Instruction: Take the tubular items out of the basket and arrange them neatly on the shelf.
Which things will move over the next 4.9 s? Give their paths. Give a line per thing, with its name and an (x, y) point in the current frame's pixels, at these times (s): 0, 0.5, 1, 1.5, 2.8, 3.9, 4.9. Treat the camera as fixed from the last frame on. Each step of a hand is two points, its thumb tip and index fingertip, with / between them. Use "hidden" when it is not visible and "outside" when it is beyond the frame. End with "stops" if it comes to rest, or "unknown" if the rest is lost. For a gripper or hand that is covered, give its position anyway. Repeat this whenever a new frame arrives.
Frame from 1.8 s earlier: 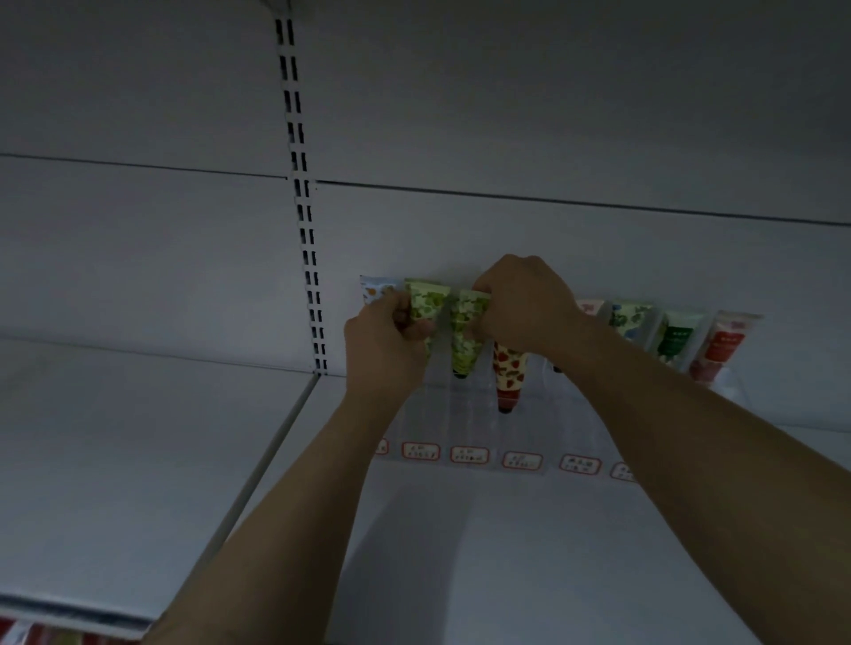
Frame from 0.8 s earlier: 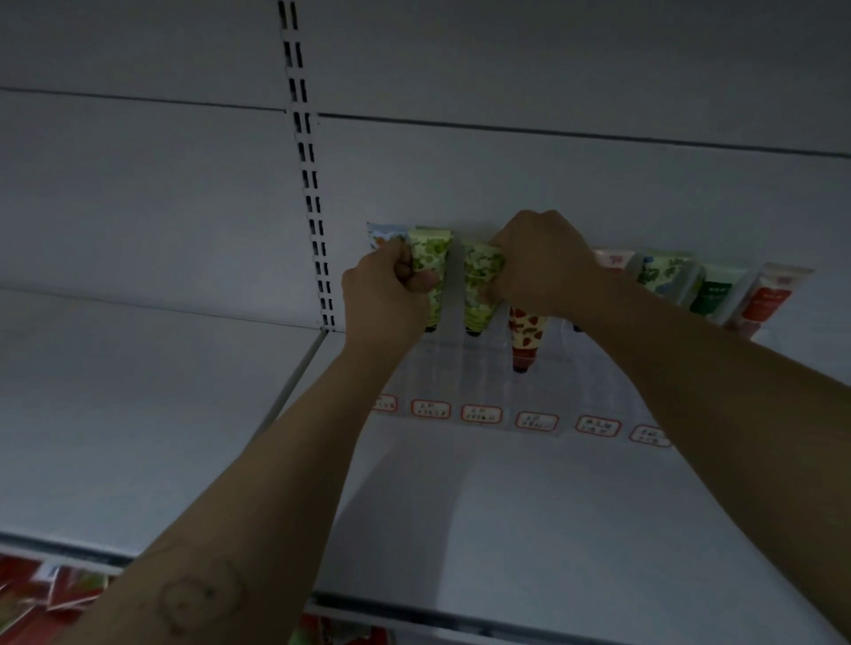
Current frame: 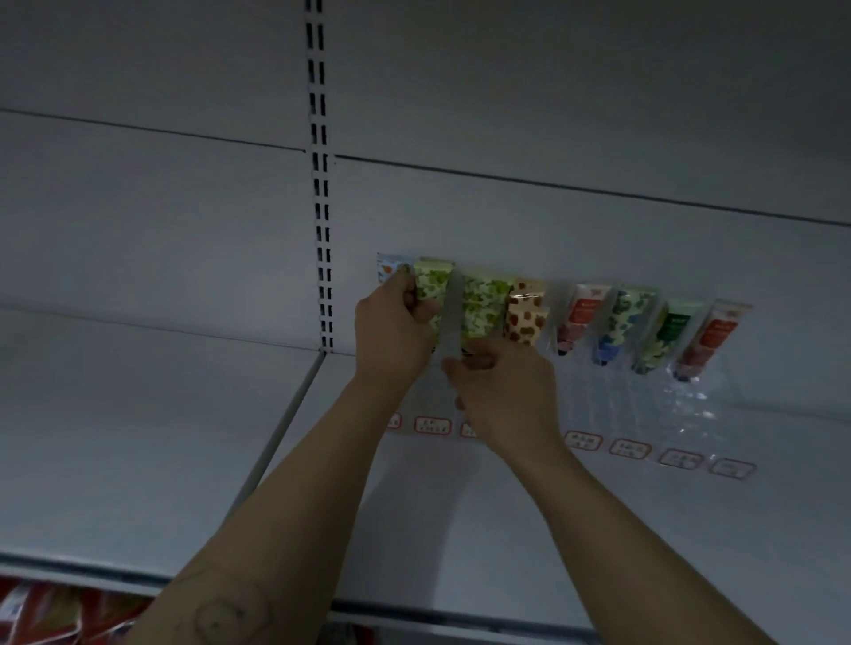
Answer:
left hand: (425, 296)/(408, 308) (434, 298)/(415, 305) (429, 295)/(412, 305) (429, 294)/(415, 302) (424, 298)/(414, 311) (429, 301)/(427, 308) (435, 292)/(440, 250)
right hand: (446, 356)/(456, 350) (459, 318)/(487, 327) (475, 328)/(488, 320) (485, 332)/(491, 335) (469, 333)/(476, 343) (469, 339)/(482, 339) (485, 281)/(484, 270)

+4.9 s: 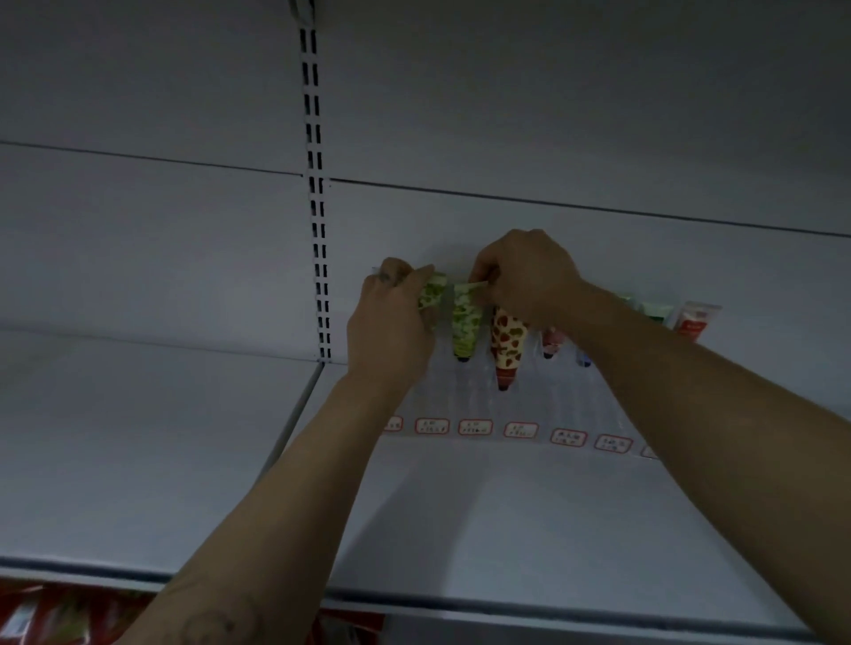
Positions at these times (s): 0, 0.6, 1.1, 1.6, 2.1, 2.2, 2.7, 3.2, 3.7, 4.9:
green floral hand cream tube: (432, 298) (435, 296) (434, 295) (428, 323) stops
left hand: (427, 303)/(430, 264) (435, 297)/(430, 279) (429, 303)/(429, 281) (426, 334)/(423, 275) (534, 531)/(502, 419) (561, 620)/(519, 491) outside outside outside outside
right hand: (472, 291)/(472, 281) (479, 292)/(479, 279) (493, 289)/(487, 290) (483, 307)/(492, 236) (557, 584)/(572, 431) outside/(579, 503) outside outside outside outside

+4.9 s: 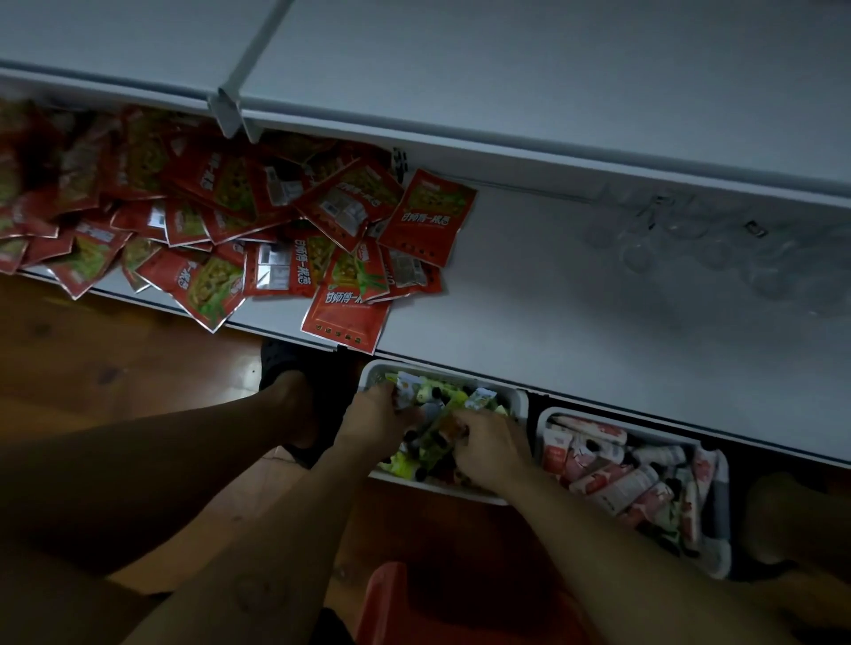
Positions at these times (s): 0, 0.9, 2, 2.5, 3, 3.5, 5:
light blue and orange hand cream tube: (406, 395) (422, 363) outside outside outside outside outside
light blue and orange hand cream tube: (452, 427) (460, 407) hidden outside outside outside outside
left hand: (422, 406)/(403, 406) (416, 381)/(409, 372) outside outside outside outside outside
right hand: (460, 435)/(445, 419) (443, 398)/(465, 421) outside outside outside outside outside

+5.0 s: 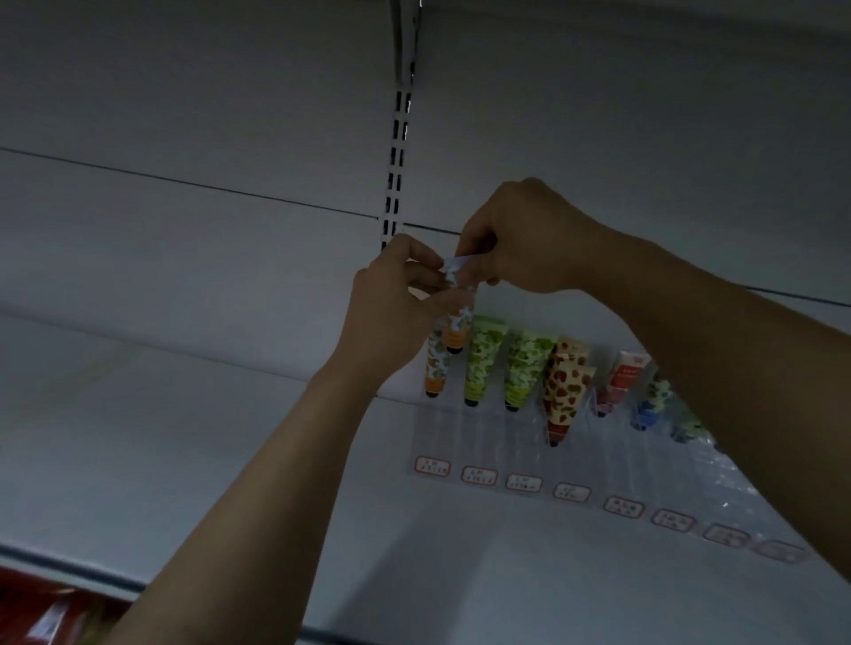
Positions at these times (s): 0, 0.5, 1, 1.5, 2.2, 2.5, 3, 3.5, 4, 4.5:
light blue and orange hand cream tube: (457, 305) (479, 273) (461, 321) (460, 327) (457, 329) (456, 331) (455, 345) (457, 352) stops
left hand: (467, 297)/(438, 272) (460, 353)/(454, 308) (439, 342)/(446, 318) (447, 339)/(444, 320) (424, 305)/(440, 322) (423, 342)/(439, 335) (417, 338)/(430, 346) (441, 329)/(446, 327) (450, 322)/(454, 318) (443, 330)/(440, 328)
right hand: (447, 272)/(458, 265) (475, 247)/(485, 232) (456, 292)/(469, 280) (449, 301)/(465, 286) (453, 296)/(456, 290) (459, 299)/(465, 299) (447, 317)/(456, 307) (453, 325)/(468, 317) (458, 317)/(466, 318) (460, 322)/(458, 313)

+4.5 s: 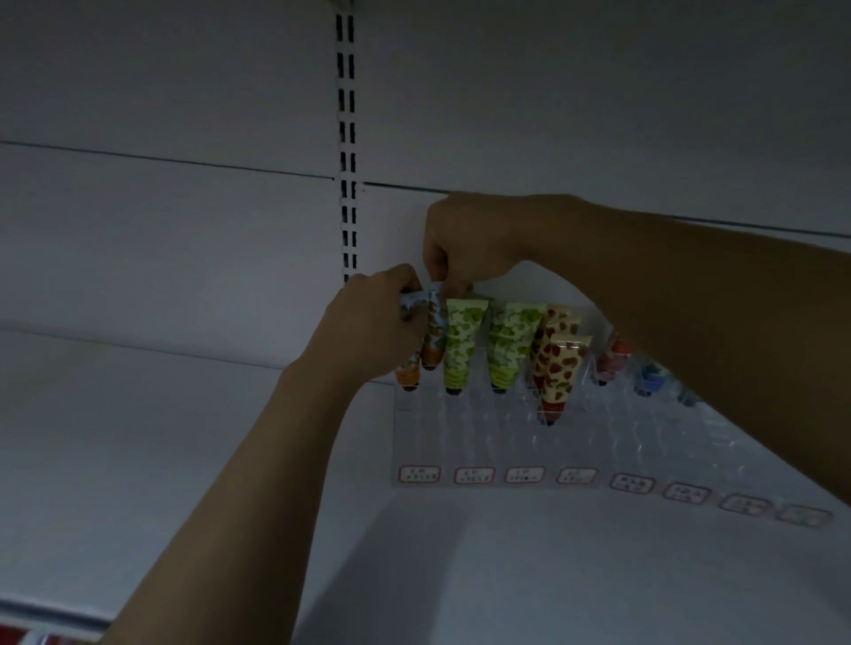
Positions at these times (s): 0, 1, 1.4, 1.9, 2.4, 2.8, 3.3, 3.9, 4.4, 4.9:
left hand: (418, 304)/(414, 302) (400, 314)/(386, 286) (410, 314)/(408, 319) (410, 317)/(405, 323) (399, 320)/(399, 328) (394, 323)/(396, 330) (435, 365)/(415, 303) outside outside outside
right hand: (436, 293)/(434, 284) (417, 301)/(435, 296) (433, 290)/(436, 289) (427, 292)/(425, 292) (435, 284)/(434, 285) (425, 299)/(430, 293) (486, 366)/(470, 256) outside outside outside

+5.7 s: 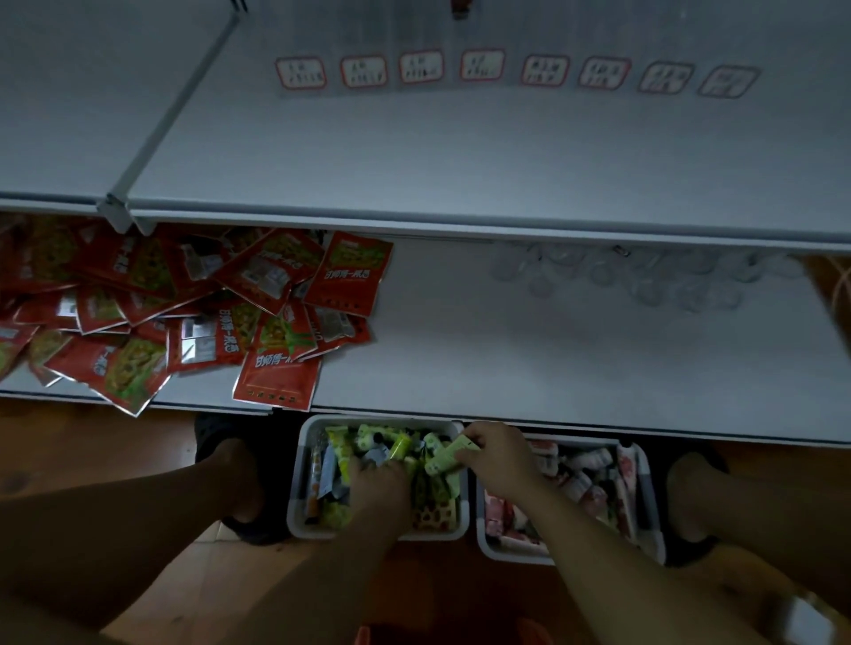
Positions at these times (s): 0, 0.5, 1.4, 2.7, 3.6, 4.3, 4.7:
green floral hand cream tube: (398, 448) (380, 447) (358, 288) outside outside outside outside
yellow-green hand cream tube: (449, 455) (420, 462) (423, 338) outside outside outside outside
left hand: (396, 489)/(392, 479) (375, 449)/(360, 442) (341, 306)/(338, 263) outside outside outside outside
right hand: (456, 447)/(456, 439) (423, 445)/(429, 441) (432, 268)/(445, 282) outside outside outside outside

